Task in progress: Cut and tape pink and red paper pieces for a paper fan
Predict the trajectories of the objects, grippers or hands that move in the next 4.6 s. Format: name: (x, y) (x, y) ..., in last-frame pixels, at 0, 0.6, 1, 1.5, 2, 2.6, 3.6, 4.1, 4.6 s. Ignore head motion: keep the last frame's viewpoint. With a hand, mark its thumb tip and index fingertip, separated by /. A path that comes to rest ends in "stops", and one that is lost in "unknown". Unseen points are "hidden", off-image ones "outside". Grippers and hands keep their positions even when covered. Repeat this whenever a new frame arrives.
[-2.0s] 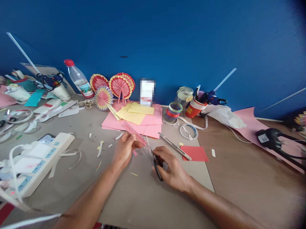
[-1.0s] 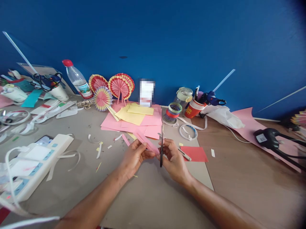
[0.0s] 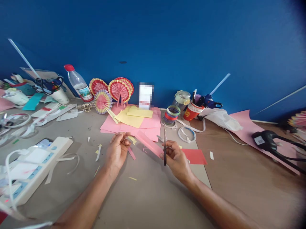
black-handled scissors: (165, 149) (162, 148) (156, 158) (154, 161) stops
pink paper strip: (149, 144) (146, 142) (134, 136) (137, 136) stops
left hand: (127, 134)/(124, 137) (152, 148)/(150, 150) (140, 140)/(138, 144) (143, 141)/(140, 145) (143, 142)/(141, 146) stops
right hand: (161, 155)/(162, 145) (157, 153)/(159, 145) (160, 168)/(155, 157) (160, 169)/(153, 161) (158, 169)/(152, 161) (157, 170)/(151, 161) (158, 167)/(151, 161) stops

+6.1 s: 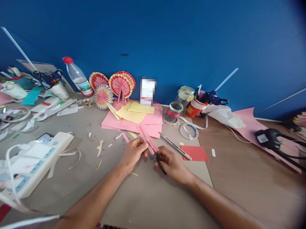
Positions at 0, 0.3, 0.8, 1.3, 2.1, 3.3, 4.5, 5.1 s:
pink paper strip: (148, 139) (148, 140) (148, 140) (146, 139) (147, 140) (149, 144) (144, 144) (151, 151)
left hand: (150, 143)/(148, 147) (150, 143)/(148, 147) (149, 143)/(147, 147) (149, 142)/(146, 147) (148, 144)/(146, 148) (153, 147)/(150, 150) (142, 137)/(141, 143) (150, 143)/(147, 148)

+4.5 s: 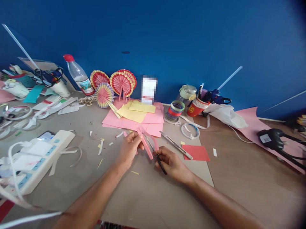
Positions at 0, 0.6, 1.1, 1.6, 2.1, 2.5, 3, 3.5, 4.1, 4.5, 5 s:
pink paper strip: (145, 143) (152, 150) (152, 150) (153, 150) (150, 145) (146, 144) (139, 136) stops
left hand: (143, 136)/(142, 142) (151, 142)/(148, 147) (151, 142)/(148, 147) (152, 142)/(148, 147) (149, 138)/(145, 143) (143, 134)/(140, 139) (141, 133)/(137, 137) (141, 132)/(138, 136) (142, 133)/(139, 136) (142, 133)/(137, 135) (144, 134)/(142, 138)
right hand: (157, 164)/(154, 157) (158, 160)/(154, 156) (156, 160)/(153, 156) (157, 160)/(153, 156) (159, 155)/(156, 149) (159, 162)/(155, 156) (160, 158)/(157, 153) (164, 161)/(157, 152) (166, 161)/(157, 152) (165, 164)/(156, 153) (164, 165)/(155, 155)

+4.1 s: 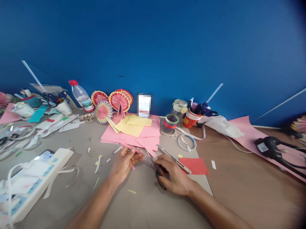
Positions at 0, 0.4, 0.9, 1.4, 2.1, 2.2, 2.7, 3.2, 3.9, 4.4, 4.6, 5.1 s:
pink paper strip: (133, 149) (134, 150) (135, 151) (134, 150) (135, 151) (135, 151) (135, 151) (135, 151) (134, 150) (134, 150) (134, 150) (140, 155)
left hand: (137, 149)/(135, 151) (137, 149)/(134, 151) (140, 150)/(138, 154) (142, 151)/(138, 154) (142, 152)/(139, 155) (142, 152)/(139, 155) (141, 152)/(139, 155) (141, 152)/(139, 155) (141, 152)/(139, 155) (141, 152)/(139, 155) (141, 152)/(139, 154) (146, 155)/(144, 157)

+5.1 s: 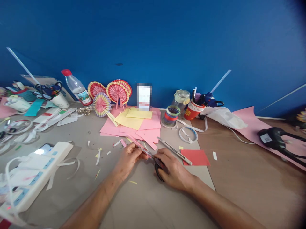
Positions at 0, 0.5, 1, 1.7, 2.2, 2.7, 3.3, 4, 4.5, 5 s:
pink paper strip: (140, 147) (141, 149) (142, 149) (144, 150) (142, 149) (143, 150) (143, 150) (144, 151) (146, 154) (147, 155)
left hand: (146, 147)/(144, 149) (147, 149)/(146, 152) (147, 149)/(145, 151) (149, 151)/(147, 154) (147, 149)/(146, 152) (148, 151)/(147, 154) (148, 150)/(147, 153) (149, 151)/(148, 155) (152, 153)/(150, 157) (153, 155)/(151, 159)
right hand: (161, 170)/(152, 159) (161, 168)/(151, 159) (161, 166)/(152, 161) (161, 169)/(152, 162) (161, 170)/(152, 161) (160, 167)/(152, 160) (162, 166)/(153, 162) (160, 168)/(153, 163) (161, 167)/(152, 165) (161, 168)/(152, 168)

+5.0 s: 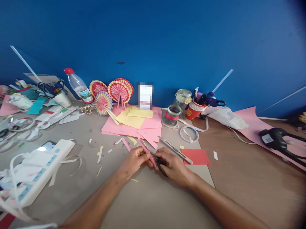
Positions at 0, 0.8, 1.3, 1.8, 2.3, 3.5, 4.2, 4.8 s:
black-handled scissors: (155, 159) (155, 158) (156, 158) (156, 158) (157, 159) (157, 157) (161, 150) (161, 133)
pink paper strip: (148, 154) (148, 153) (146, 152) (148, 154) (151, 158) (151, 159) (142, 149) (119, 143)
left hand: (154, 153)/(152, 157) (154, 153)/(152, 157) (146, 146)/(147, 157) (146, 147)/(150, 159) (151, 151)/(155, 166) (152, 151)/(156, 166) (144, 144)/(142, 148) (122, 133)/(120, 139)
right hand: (162, 166)/(153, 166) (164, 166)/(154, 167) (161, 166)/(153, 162) (163, 168)/(153, 163) (164, 166)/(153, 162) (161, 163)/(153, 158) (168, 156)/(158, 150) (166, 137)/(163, 136)

